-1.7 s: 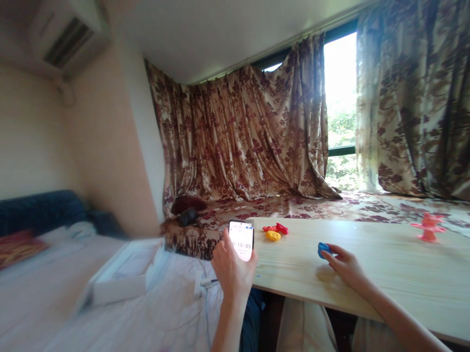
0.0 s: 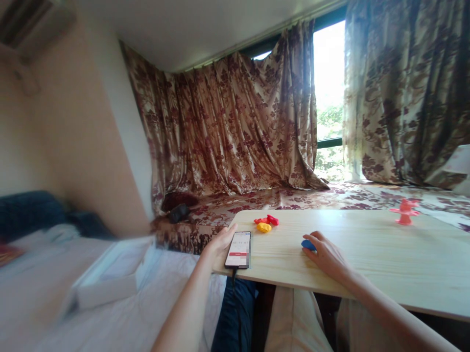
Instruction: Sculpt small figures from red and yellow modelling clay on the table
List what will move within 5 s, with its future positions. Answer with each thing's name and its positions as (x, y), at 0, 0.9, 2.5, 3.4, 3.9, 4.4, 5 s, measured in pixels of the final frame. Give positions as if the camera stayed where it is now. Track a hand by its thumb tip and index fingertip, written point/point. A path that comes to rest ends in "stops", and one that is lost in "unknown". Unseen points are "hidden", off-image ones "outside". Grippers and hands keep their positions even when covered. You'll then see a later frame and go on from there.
black smartphone with cable: (239, 249) (250, 248) (235, 241) stops
blue clay lump: (308, 245) (267, 245) (307, 235) (319, 237) (320, 242) (323, 242) (314, 237)
left hand: (237, 224)/(234, 227) (235, 232)/(239, 235) (223, 232)/(228, 229) unknown
right hand: (306, 247)/(303, 239) (266, 240)/(266, 239) (304, 233)/(305, 229) (318, 232)/(316, 232) (317, 232)/(316, 242) (321, 230)/(320, 240) (320, 232)/(314, 233)

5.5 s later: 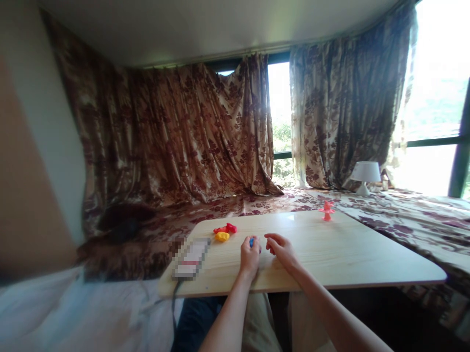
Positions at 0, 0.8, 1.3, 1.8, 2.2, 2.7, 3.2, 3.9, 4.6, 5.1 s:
blue clay lump: (253, 243) (275, 241) (270, 239) (277, 243) (267, 241) (277, 240) (262, 238) (241, 236) (241, 234) (242, 232)
yellow clay lump: (222, 237) (222, 237) (222, 237) (222, 237) (222, 237) (222, 237) (222, 237) (237, 235) (254, 233) (270, 239)
left hand: (260, 235)/(258, 240) (264, 237)/(262, 230) (267, 240)/(268, 241) (266, 235)/(270, 247) (259, 234)/(263, 240) (268, 239)/(267, 234) (260, 230)/(259, 236) (234, 238)/(237, 232) (256, 238)/(251, 233) (236, 239)/(240, 235)

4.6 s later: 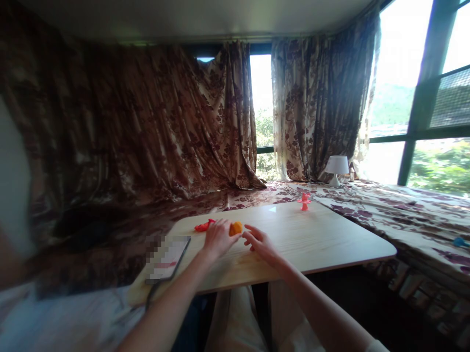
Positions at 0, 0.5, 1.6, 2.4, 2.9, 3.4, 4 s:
yellow clay lump: (236, 229) (251, 234) (247, 239) (242, 248) (258, 229) (246, 240) (258, 223)
left hand: (238, 235)/(232, 230) (217, 237)/(221, 232) (254, 234)/(250, 246) (238, 219)/(240, 234) (238, 221)/(258, 226) (245, 222)/(251, 226) (240, 219)/(258, 227)
right hand: (246, 234)/(243, 231) (250, 232)/(249, 236) (261, 230)/(257, 227) (263, 228)/(258, 229) (249, 226)/(247, 230) (244, 224)/(243, 225) (256, 215)/(254, 221)

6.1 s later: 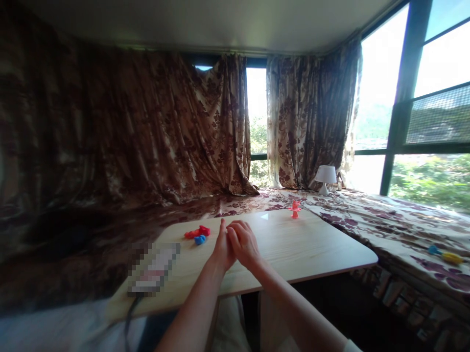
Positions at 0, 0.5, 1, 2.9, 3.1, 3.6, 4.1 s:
yellow clay lump: hidden (235, 243) hidden (253, 197) (241, 202) (236, 206) (231, 212)
left hand: (226, 218)/(241, 226) (238, 227)/(245, 227) (226, 221)/(237, 225) unknown
right hand: (233, 228)/(227, 230) (234, 225)/(231, 231) (231, 229)/(226, 229) (249, 187)/(251, 190) (245, 185)/(243, 189) (235, 201)/(238, 208) (228, 203)/(227, 205)

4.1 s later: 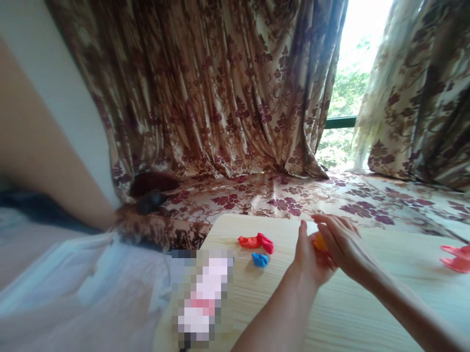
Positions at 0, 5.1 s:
yellow clay lump: (321, 242) (329, 267)
left hand: (308, 221)/(333, 229) (322, 251)/(324, 244)
right hand: (318, 227)/(310, 223) (340, 246)/(337, 248)

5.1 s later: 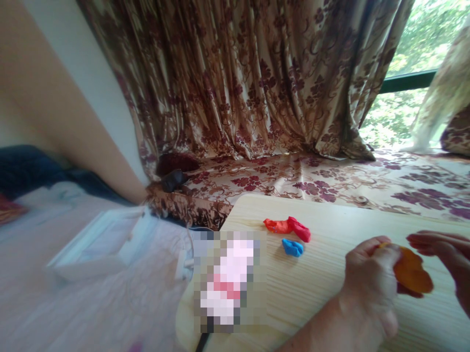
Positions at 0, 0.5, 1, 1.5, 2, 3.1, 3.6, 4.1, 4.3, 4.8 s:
yellow clay lump: (410, 271) (400, 276) (412, 253) outside (405, 265) outside (448, 266) (427, 298) (416, 280) hidden
left hand: (401, 247)/(397, 238) (401, 241)/(412, 253) (368, 225)/(429, 248) (387, 230)/(448, 252) (393, 241)/(429, 245) (399, 235)/(458, 257) (396, 233)/(455, 256) (421, 248)/(452, 254) (402, 241)/(424, 252) (388, 232)/(435, 253)
right hand: (429, 243)/(417, 246) (437, 253)/(417, 244) (408, 275)/(383, 250) outside (431, 252)/(406, 244) (442, 257)/(429, 238) (425, 258)/(419, 241) (449, 272)/(413, 247) (429, 256)/(409, 233) (426, 273)/(409, 261)

